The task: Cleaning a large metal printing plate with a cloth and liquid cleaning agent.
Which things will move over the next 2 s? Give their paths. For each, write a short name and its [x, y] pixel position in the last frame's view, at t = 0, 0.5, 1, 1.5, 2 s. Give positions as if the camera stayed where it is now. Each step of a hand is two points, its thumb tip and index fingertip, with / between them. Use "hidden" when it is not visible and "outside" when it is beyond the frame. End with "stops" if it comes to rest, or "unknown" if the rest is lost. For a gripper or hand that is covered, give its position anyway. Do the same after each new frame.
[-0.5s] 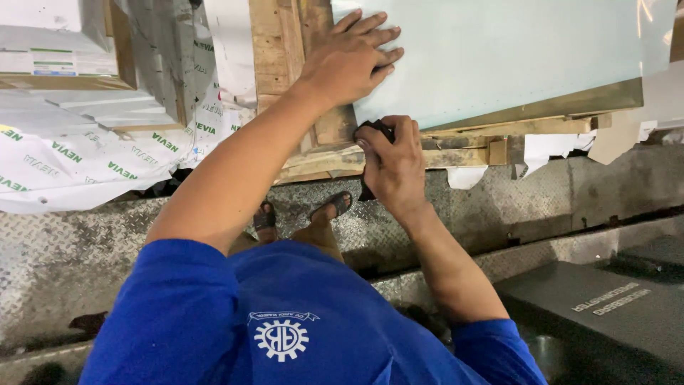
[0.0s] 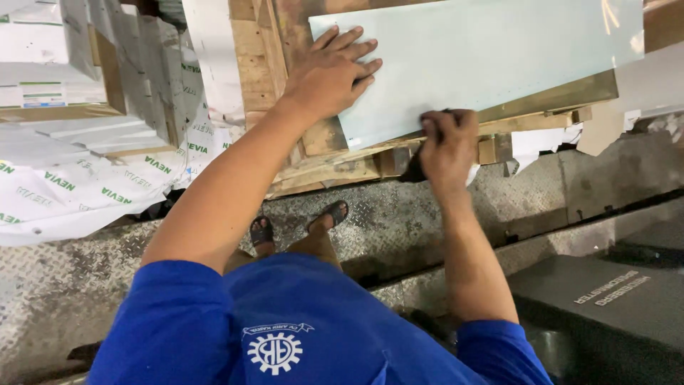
dark cleaning cloth: [425, 150] [434, 154] [426, 197] [407, 282] [428, 273]
pale blue metal printing plate: [479, 60] [479, 60] [479, 60] [483, 68] [617, 86]
left hand: [372, 77]/[381, 64] [373, 77]/[381, 66] [367, 67]/[372, 39] [420, 58]/[415, 7] [573, 36]/[593, 1]
right hand: [423, 123]/[424, 117] [432, 129]/[433, 123] [441, 169]/[446, 164] [425, 266]/[427, 264] [451, 265]/[448, 262]

